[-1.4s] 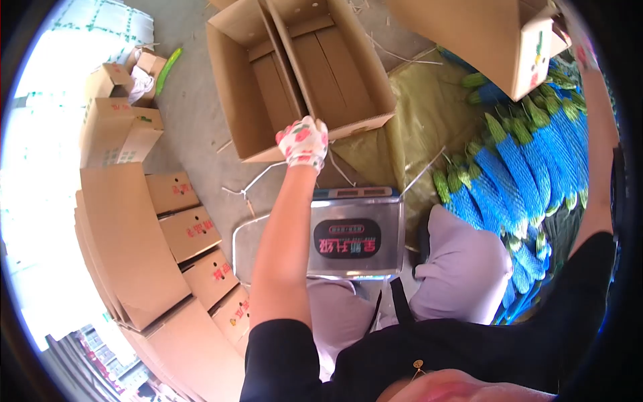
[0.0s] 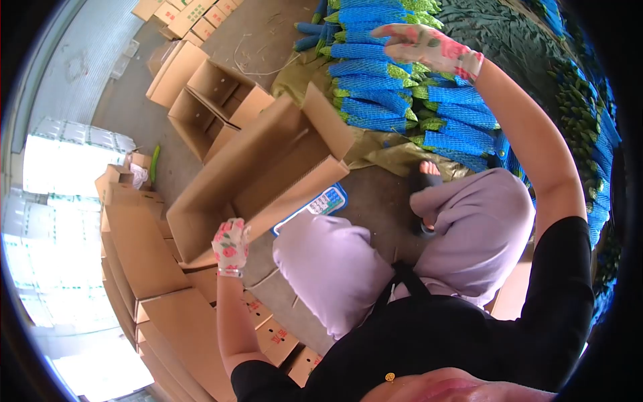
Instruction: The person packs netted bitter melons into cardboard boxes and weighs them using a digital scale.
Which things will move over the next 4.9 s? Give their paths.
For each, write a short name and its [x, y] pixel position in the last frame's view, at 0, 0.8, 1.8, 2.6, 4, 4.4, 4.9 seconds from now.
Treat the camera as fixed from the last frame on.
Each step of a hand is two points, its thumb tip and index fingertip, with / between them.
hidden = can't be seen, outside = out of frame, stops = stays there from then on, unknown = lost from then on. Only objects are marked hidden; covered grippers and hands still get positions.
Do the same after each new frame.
open cardboard box: [259, 176] [272, 138] [261, 184] [275, 182] stops
bunch of blue-netted bitter melons: hidden [365, 100] [257, 181] [298, 162] stops
small blue-netted bitter melon: hidden hidden hidden [365, 128] [464, 170] [470, 169] [470, 169]
blue-netted bitter melon: hidden hidden hidden hidden [460, 140] [455, 139] [419, 121]
left hand: [247, 228]/[243, 224] [304, 170]/[305, 149] [325, 187]/[325, 183] [382, 156]/[384, 139] [402, 186]/[405, 183] [425, 163]/[428, 165] [425, 98]/[432, 103]
right hand: [390, 57]/[375, 42] [388, 75]/[371, 44] [293, 176]/[266, 152] [388, 133]/[385, 126] [478, 191]/[478, 181] [471, 145]/[471, 126] [449, 139]/[451, 126]

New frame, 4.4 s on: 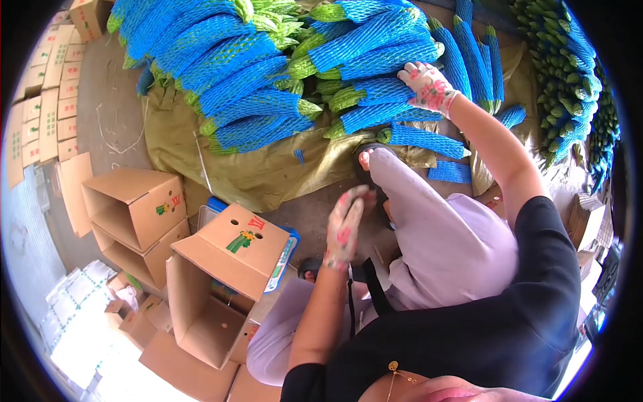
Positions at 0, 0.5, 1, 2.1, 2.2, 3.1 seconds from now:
blue-netted bitter melon: [384, 92] [322, 153] [212, 353] [212, 293] [210, 296] [190, 318]
blue-netted bitter melon: [382, 60] [382, 60] [288, 110] [355, 46] [356, 49] [343, 69]
left hand: [360, 201]/[366, 190] [311, 145]/[328, 122] [230, 400]/[164, 319] [192, 324]/[204, 320] [185, 328]/[198, 323] [345, 231]/[341, 197]
right hand: [413, 100]/[402, 73] [379, 122]/[373, 97] [324, 199]/[286, 113] [372, 76]/[334, 37] [377, 79]/[338, 40] [385, 95]/[329, 56]

